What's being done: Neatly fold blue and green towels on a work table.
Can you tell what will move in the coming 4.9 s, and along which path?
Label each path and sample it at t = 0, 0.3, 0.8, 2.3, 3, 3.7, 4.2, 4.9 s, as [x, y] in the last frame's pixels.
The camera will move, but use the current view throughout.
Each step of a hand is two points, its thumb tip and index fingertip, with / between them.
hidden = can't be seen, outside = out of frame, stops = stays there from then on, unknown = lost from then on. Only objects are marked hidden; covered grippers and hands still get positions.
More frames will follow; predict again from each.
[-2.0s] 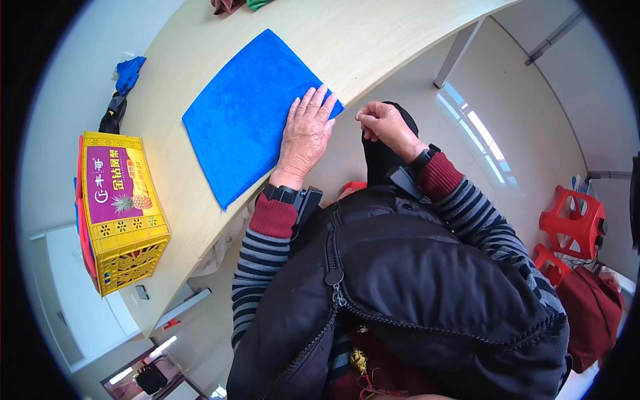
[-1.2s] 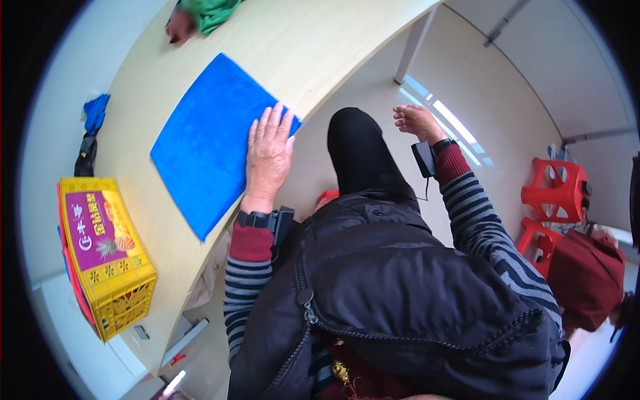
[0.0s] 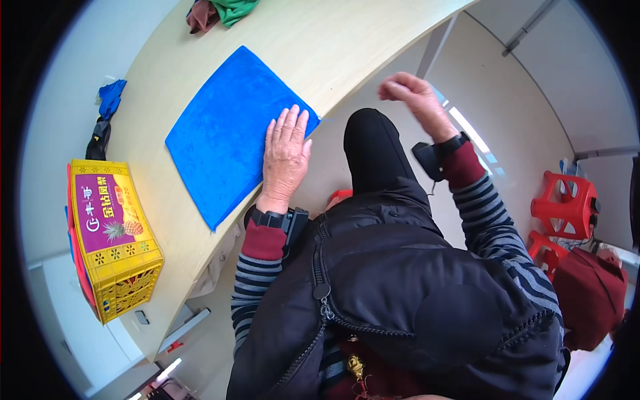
blue towel: [234, 133] [234, 133] [224, 137] [223, 122] stops
left hand: [307, 141]/[306, 110] [293, 163]/[293, 142] [241, 204]/[220, 192] [182, 159]/[179, 159] [185, 178]/[168, 173] [187, 175]/[171, 175] [218, 160]/[205, 150] [235, 163]/[215, 149]
right hand: [388, 84]/[380, 86] [269, 139]/[261, 121] [290, 144]/[277, 110] [238, 65]/[242, 61] [259, 71]/[253, 59] [261, 68]/[254, 57] [235, 140]/[207, 127] [244, 159]/[218, 141]

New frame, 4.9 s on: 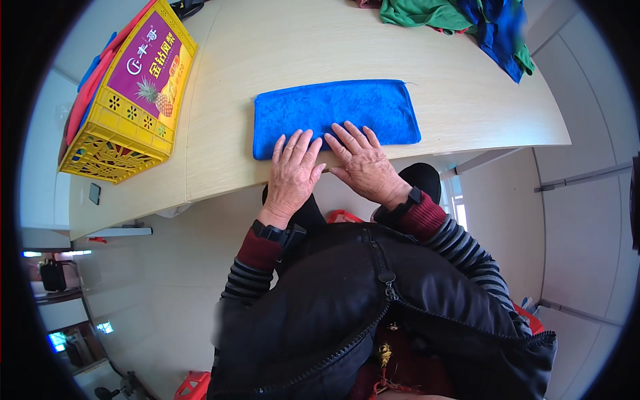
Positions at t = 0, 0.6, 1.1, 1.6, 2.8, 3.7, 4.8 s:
blue towel: [334, 114] [334, 114] [334, 114] [334, 114] [334, 114] [331, 120] [327, 134]
left hand: [322, 166]/[319, 139] [312, 158]/[308, 141] [312, 154]/[308, 138] unknown
right hand: [333, 170]/[328, 135] [319, 174]/[322, 139] [319, 171]/[323, 137] unknown

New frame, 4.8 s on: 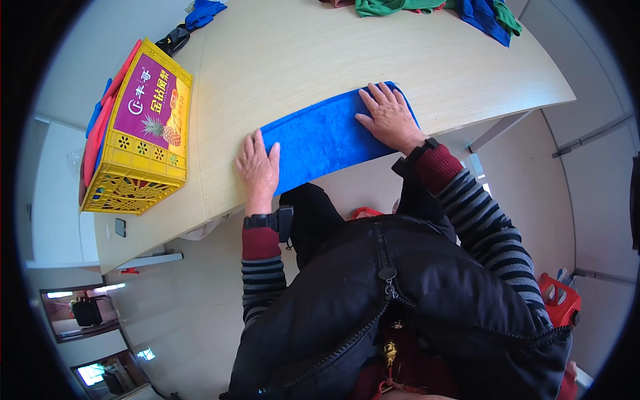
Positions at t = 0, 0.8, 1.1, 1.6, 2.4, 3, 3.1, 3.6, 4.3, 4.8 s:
blue towel: [327, 136] [331, 128] [328, 131] [318, 132] [305, 126] [338, 114] stops
left hand: [280, 144]/[261, 131] [277, 144]/[274, 138] [261, 150]/[267, 141] [247, 150]/[253, 141] [262, 112]/[263, 112] [345, 100]/[338, 101] [350, 102]/[342, 102] [361, 98]/[351, 102] [318, 131]/[308, 110] [324, 141]/[313, 115]
right hand: [354, 117]/[360, 91] [335, 143]/[330, 115] [327, 143]/[322, 119] [319, 138]/[313, 117] [299, 149]/[292, 126] [332, 189]/[321, 172] [334, 191]/[322, 175] [332, 185]/[319, 169] [331, 187]/[320, 163] [328, 123]/[333, 96]

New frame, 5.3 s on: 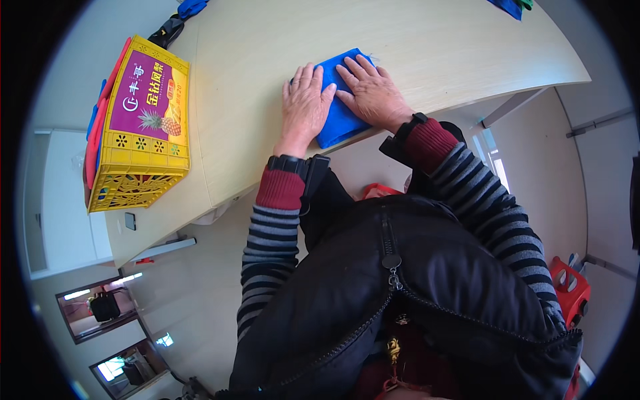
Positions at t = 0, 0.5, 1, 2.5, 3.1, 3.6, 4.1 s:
left hand: [328, 87]/[314, 64] [340, 126]/[327, 99] [333, 128]/[332, 103] [343, 120]/[323, 94] [339, 121]/[315, 98] [296, 141]/[276, 120] [265, 156]/[252, 141]

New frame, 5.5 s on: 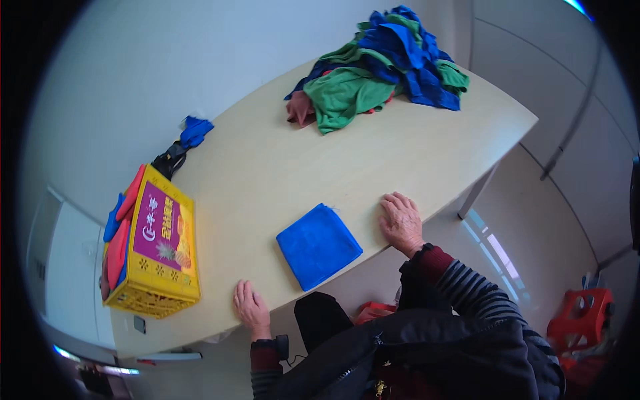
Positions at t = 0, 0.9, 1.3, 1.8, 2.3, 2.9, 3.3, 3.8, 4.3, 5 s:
blue towel: [318, 246] [318, 246] [318, 246] [324, 245] [330, 232] [327, 227] [333, 227] [335, 222] [328, 231] [335, 239]
left hand: [256, 292]/[249, 281] [269, 283]/[259, 275] [276, 257]/[264, 243] [318, 243]/[304, 226] [326, 240]/[317, 224] [327, 236]/[314, 222] [320, 238]/[306, 225] [318, 231]/[306, 218] [302, 247]/[294, 240] [326, 240]/[314, 221]
right hand: [388, 217]/[388, 203] [329, 228]/[325, 207] [310, 232]/[306, 204] [321, 243]/[318, 217] [332, 237]/[324, 221] [331, 228]/[325, 211] [325, 241]/[317, 223] [336, 241]/[326, 225] [329, 252]/[321, 244] [321, 251]/[321, 225]

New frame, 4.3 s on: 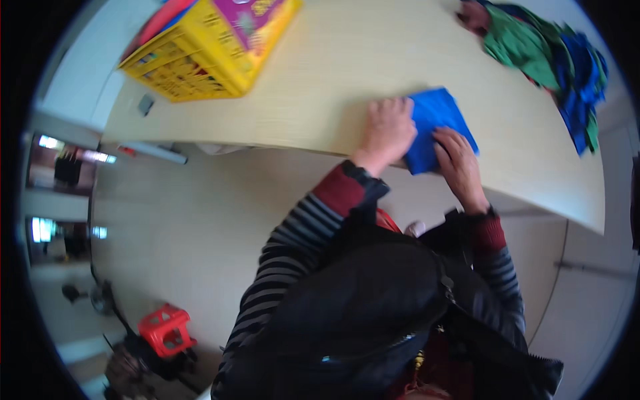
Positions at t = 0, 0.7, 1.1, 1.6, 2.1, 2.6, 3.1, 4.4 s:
blue towel: [432, 128] [425, 139] [423, 137] [423, 137] [391, 145] [324, 80] outside outside
left hand: [410, 122]/[407, 109] [439, 136]/[436, 109] [440, 130]/[434, 103] [442, 138]/[439, 111] [388, 172]/[390, 175] [297, 53]/[312, 52] unknown
right hand: [438, 149]/[436, 135] [426, 141]/[441, 118] [434, 140]/[447, 115] [438, 140]/[450, 116] [413, 141]/[428, 116] [436, 155]/[443, 133] [442, 164]/[449, 142] [449, 164]/[456, 145]

